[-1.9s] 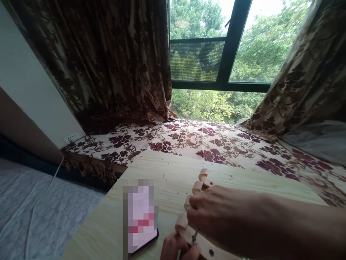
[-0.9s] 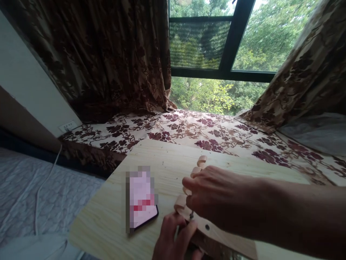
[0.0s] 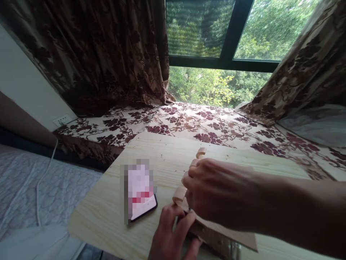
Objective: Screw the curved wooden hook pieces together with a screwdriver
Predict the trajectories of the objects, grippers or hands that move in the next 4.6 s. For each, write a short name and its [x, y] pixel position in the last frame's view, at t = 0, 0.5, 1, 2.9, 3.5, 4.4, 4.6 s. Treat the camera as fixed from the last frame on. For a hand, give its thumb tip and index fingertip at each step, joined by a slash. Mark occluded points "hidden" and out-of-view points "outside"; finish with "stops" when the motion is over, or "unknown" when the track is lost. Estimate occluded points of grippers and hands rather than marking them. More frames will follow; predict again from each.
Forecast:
black-handled screwdriver: [194, 197] [196, 193] hidden [192, 200] [191, 205] [196, 193] [197, 191]
right hand: [198, 202]/[214, 215] [200, 194]/[207, 193] [199, 205]/[212, 219] [201, 197]/[201, 203] [205, 204]/[214, 217] [204, 206]/[212, 217] [200, 193]/[209, 196]

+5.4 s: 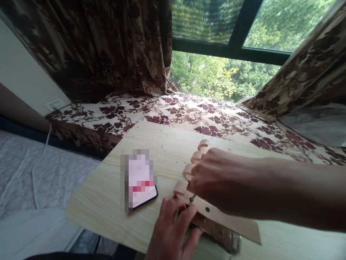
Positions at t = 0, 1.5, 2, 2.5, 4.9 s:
wooden rack with four curved hooks: [208, 194] hidden hidden [208, 192] [212, 200]
right hand: [207, 193]/[211, 197] [194, 191]/[205, 191] [205, 193]/[207, 195] [205, 191]/[211, 197] [210, 198]/[220, 215]

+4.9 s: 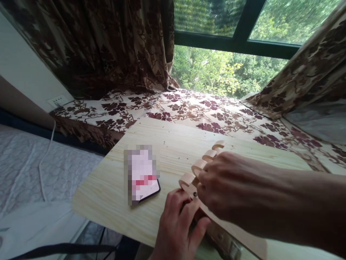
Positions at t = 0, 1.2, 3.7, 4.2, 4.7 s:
black-handled screwdriver: hidden [208, 181] hidden [227, 200] [233, 197]
wooden rack with four curved hooks: [215, 195] [216, 195] [221, 183] stops
left hand: [203, 216]/[203, 200] [203, 217]/[202, 206] [208, 224]/[213, 209] [211, 223]/[215, 208] [211, 222]/[215, 208]
right hand: [214, 193]/[223, 210] [211, 182]/[215, 187] [240, 216]/[253, 228] [233, 196]/[240, 203] [236, 197]/[248, 205]

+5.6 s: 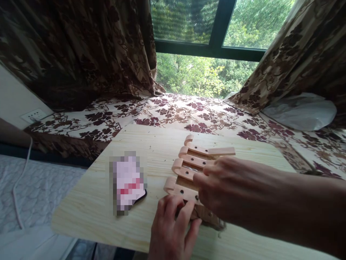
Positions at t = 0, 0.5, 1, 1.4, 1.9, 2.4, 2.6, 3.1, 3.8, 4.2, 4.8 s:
black-handled screwdriver: [206, 190] [205, 190] [205, 191] [231, 201] [235, 197] [228, 249] [217, 235] [217, 234] [225, 191] [205, 193] [205, 192]
wooden rack with four curved hooks: [200, 180] [199, 180] [199, 180] [200, 180] [203, 177] [207, 179] [206, 180] [207, 178] [206, 181] [202, 179] [201, 180]
left hand: [191, 217]/[194, 205] [191, 216]/[194, 203] [191, 215]/[194, 204] [188, 220]/[193, 208] [174, 206]/[171, 205] [182, 196]/[179, 200] [184, 196]/[178, 210] [182, 189]/[178, 206] [191, 212]/[198, 200] [190, 216]/[196, 203] [191, 218]/[198, 205]
right hand: [208, 197]/[219, 206] [211, 187]/[215, 192] [213, 187]/[222, 191] [233, 209]/[226, 195] [232, 203]/[226, 190] [237, 237]/[228, 237] [222, 232]/[213, 231] [220, 233]/[212, 232] [240, 192]/[231, 201] [210, 192]/[211, 197] [211, 188]/[217, 196]

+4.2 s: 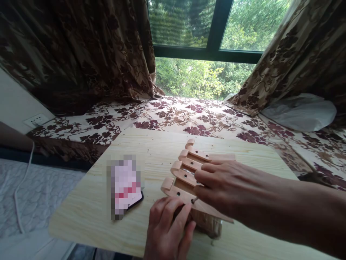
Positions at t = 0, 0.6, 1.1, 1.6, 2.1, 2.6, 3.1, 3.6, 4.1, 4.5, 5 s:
black-handled screwdriver: [197, 198] [198, 196] hidden hidden hidden [179, 191] hidden hidden hidden [178, 189] [178, 191]
wooden rack with four curved hooks: [197, 183] [197, 184] [197, 185] [196, 185] [197, 185] [196, 188] [194, 189] [193, 189] [196, 194] [195, 194] [195, 191]
left hand: [184, 220]/[191, 207] [186, 222]/[192, 210] [185, 222]/[192, 210] [186, 223]/[192, 211] [185, 223]/[191, 210] [170, 215]/[172, 207] [173, 214]/[177, 205] [172, 214]/[178, 205] [183, 225]/[180, 205] [182, 223]/[181, 206] [183, 222]/[181, 205]
right hand: [202, 197]/[204, 202] [205, 193]/[209, 201] [194, 194]/[200, 200] [199, 200]/[210, 210] [200, 200]/[210, 210] [184, 187]/[189, 194] [178, 196]/[192, 204] [182, 191]/[188, 198] [184, 198]/[193, 211] [185, 184]/[192, 189] [190, 197]/[197, 209]

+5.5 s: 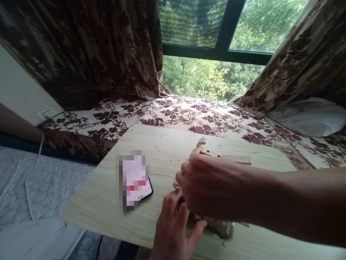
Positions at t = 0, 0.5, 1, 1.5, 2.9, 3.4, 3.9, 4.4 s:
right hand: [200, 191]/[209, 202] [201, 185]/[205, 188] [197, 187]/[202, 195] [194, 191]/[206, 200] [203, 187]/[205, 194] [201, 188]/[210, 195] [194, 193]/[207, 200] [199, 181]/[204, 187]

